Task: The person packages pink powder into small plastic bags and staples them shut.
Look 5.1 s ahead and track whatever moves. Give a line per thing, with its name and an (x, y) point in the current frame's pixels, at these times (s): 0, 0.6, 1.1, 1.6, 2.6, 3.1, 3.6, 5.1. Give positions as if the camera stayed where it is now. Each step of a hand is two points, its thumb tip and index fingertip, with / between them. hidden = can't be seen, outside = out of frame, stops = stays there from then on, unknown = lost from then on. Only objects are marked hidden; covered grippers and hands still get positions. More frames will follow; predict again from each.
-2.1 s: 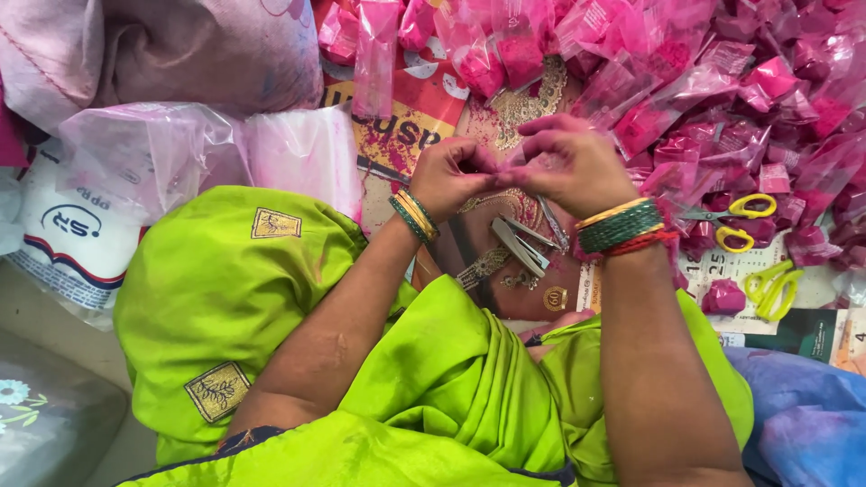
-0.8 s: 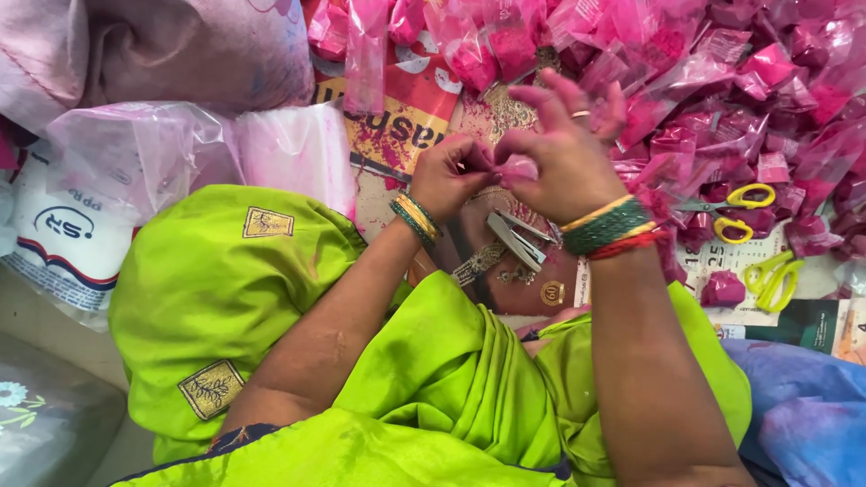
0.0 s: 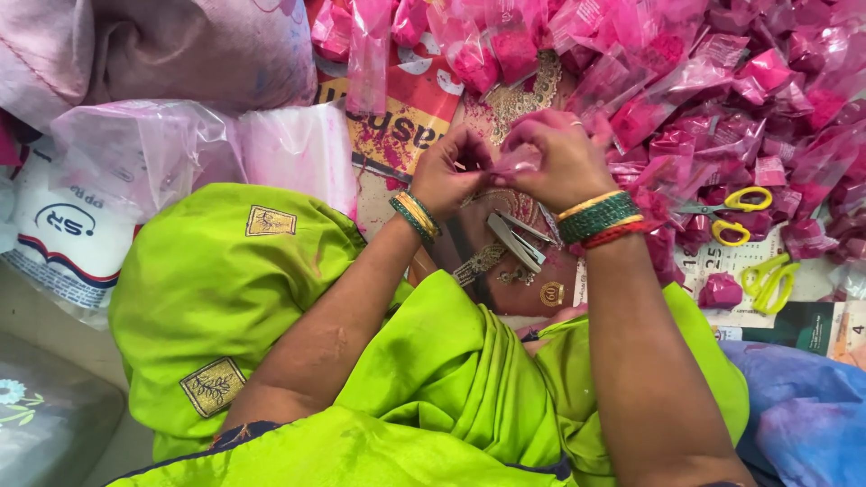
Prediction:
small clear plastic bag of pink powder: (509, 165) (494, 169) (512, 169) (518, 173) (508, 124) (473, 159) (444, 186) (476, 154)
left hand: (500, 177)/(484, 159) (495, 174)/(483, 152) (502, 173)/(506, 155) (502, 166)/(511, 159) (403, 91)/(404, 80) (361, 92)/(364, 95) (404, 90)/(415, 70) (483, 156)/(483, 142)
right hand: (493, 185)/(509, 140) (491, 179)/(503, 155) (525, 158)/(527, 147) (528, 155)/(532, 144) (551, 102)/(554, 109) (475, 137)/(481, 131) (446, 160)/(447, 150) (503, 141)/(498, 120)

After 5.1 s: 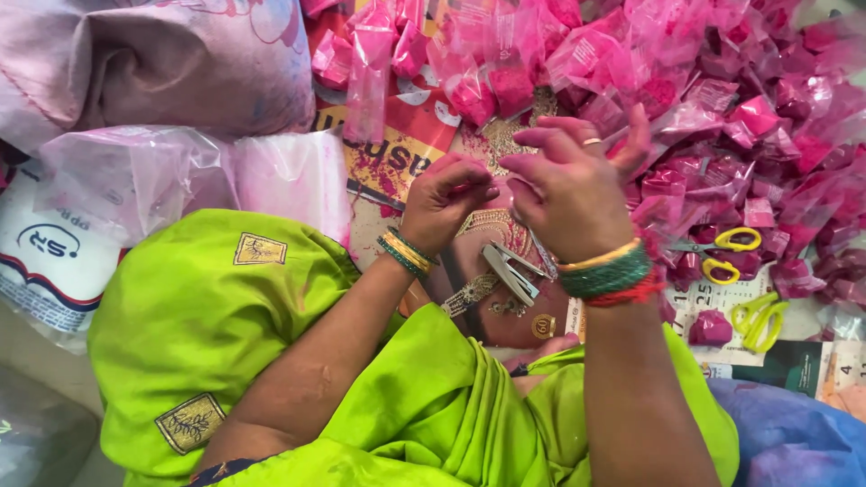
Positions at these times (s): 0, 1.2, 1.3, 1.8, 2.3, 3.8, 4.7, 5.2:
small clear plastic bag of pink powder: (480, 189) (482, 151) (485, 155) (493, 163) (494, 169) (441, 144) (477, 186) (484, 192)
left hand: (487, 192)/(488, 178) (451, 151)/(447, 157) (451, 154)/(445, 158) (460, 162)/(453, 163) (464, 164)/(460, 162) (419, 133)/(445, 134) (465, 165)/(489, 174) (466, 170)/(486, 178)
right hand: (509, 184)/(504, 163) (588, 160)/(588, 126) (552, 165)/(558, 123) (540, 178)/(564, 118) (525, 200)/(524, 180) (476, 182)/(466, 193) (524, 195)/(529, 147) (514, 214)/(517, 182)

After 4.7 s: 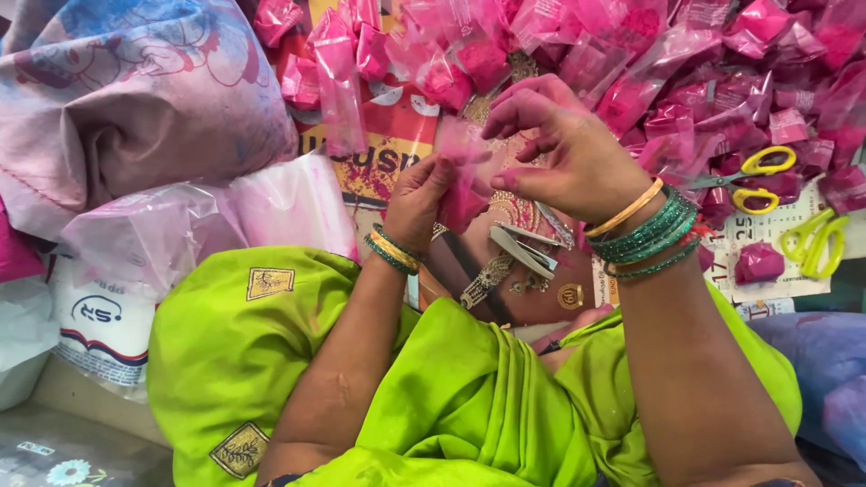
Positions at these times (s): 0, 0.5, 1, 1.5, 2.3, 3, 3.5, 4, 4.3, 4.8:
small clear plastic bag of pink powder: (461, 176) (467, 181) (467, 181) (466, 182) (439, 143) (444, 152) (442, 151) (448, 150) (445, 160) (451, 169)
left hand: (443, 158)/(473, 160) (449, 162)/(473, 163) (451, 166)/(473, 163) (477, 193)/(480, 181) (439, 147)/(442, 143) (442, 154)/(446, 146) (437, 154)/(447, 153) (442, 154)/(452, 151) (445, 157)/(453, 155) (452, 163)/(455, 153)
right hand: (499, 180)/(490, 131) (495, 202)/(492, 167) (491, 164)/(500, 152) (502, 158)/(499, 141) (452, 161)/(458, 142) (462, 156)/(459, 148) (459, 152)/(458, 148) (461, 149)/(463, 144) (463, 154)/(459, 137) (494, 132)/(491, 104)

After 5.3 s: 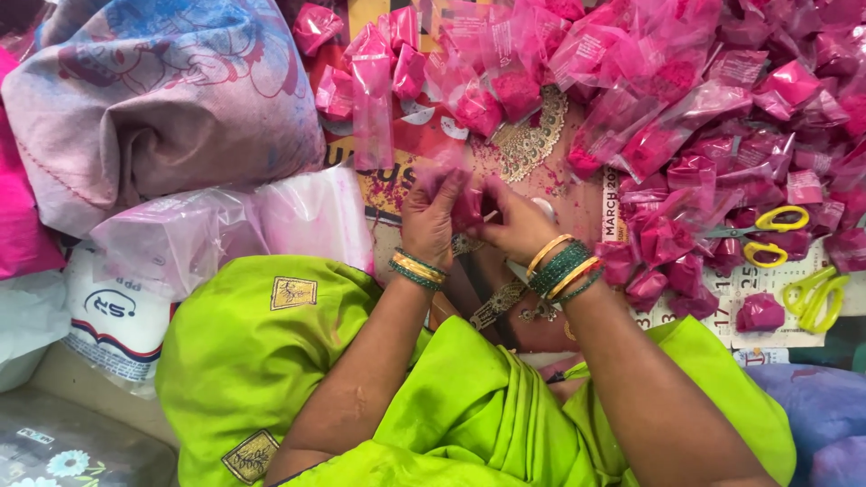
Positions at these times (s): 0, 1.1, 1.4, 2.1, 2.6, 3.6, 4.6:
small clear plastic bag of pink powder: (457, 192) (486, 180) (497, 144) (502, 143) (499, 177) (496, 178) (489, 191)
left hand: (454, 179)/(453, 172) (478, 179)/(485, 172) (483, 180)/(486, 168) (481, 184)/(479, 170) (479, 190)/(482, 177) (482, 182)/(484, 178) (474, 173)/(475, 174)
right hand: (470, 233)/(472, 202) (506, 183)/(502, 176) (521, 175)/(512, 175) (528, 176)/(519, 167) (513, 187)/(516, 180) (514, 184)/(519, 183) (517, 202)/(514, 178)

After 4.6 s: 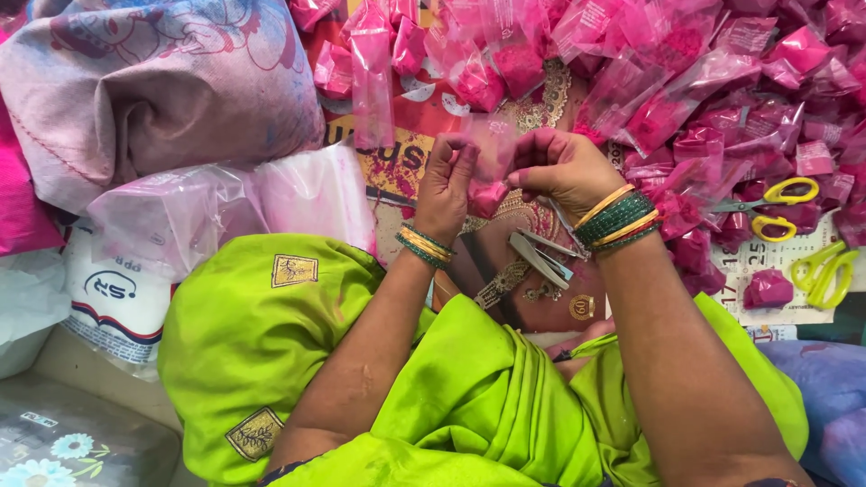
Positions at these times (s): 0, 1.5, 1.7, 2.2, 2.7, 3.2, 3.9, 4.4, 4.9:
small clear plastic bag of pink powder: (489, 169) (497, 190) (499, 191) (498, 190) (500, 191) (485, 171) (468, 151) (465, 152) (474, 154)
left hand: (472, 151)/(473, 152) (486, 168)/(492, 169) (489, 169)/(495, 171) (490, 171)/(494, 168) (494, 173)/(496, 167) (470, 153)/(471, 162) (445, 142)/(451, 143) (446, 144)/(449, 148) (464, 148)/(468, 135)
right hand: (516, 178)/(512, 155) (514, 215)/(521, 186) (504, 221)/(504, 187) (507, 216)/(504, 190) (508, 223)/(501, 186) (503, 166)/(536, 127) (494, 166)/(497, 160) (484, 169)/(490, 159) (498, 160)/(502, 149)

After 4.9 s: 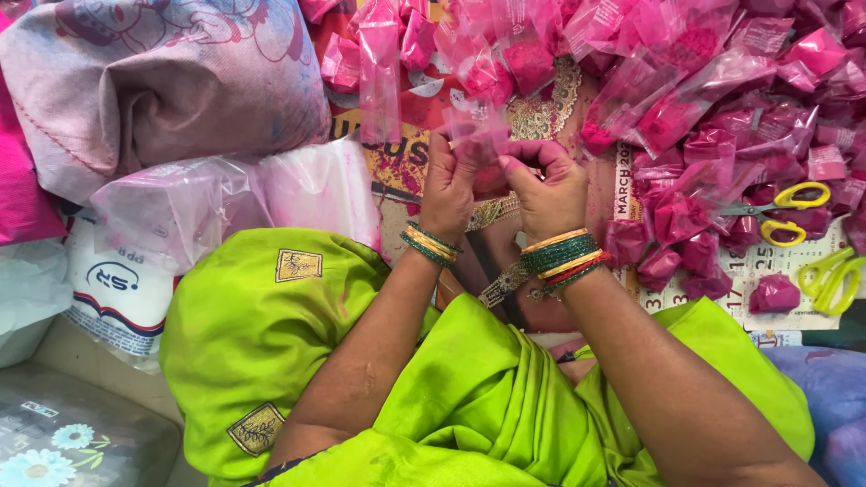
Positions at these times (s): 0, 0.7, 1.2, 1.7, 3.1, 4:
small clear plastic bag of pink powder: (480, 152) (485, 159) (489, 183) (494, 186) (486, 189) (496, 198)
left hand: (470, 145)/(474, 132) (482, 151)/(493, 145) (489, 164)/(498, 164) (482, 165)/(470, 150) (485, 166)/(487, 161) (492, 166)/(492, 163)
right hand: (504, 158)/(509, 148) (503, 157)/(514, 152) (506, 162)/(510, 153) (508, 163)/(515, 164) (496, 174)/(500, 169) (505, 172)/(503, 157)

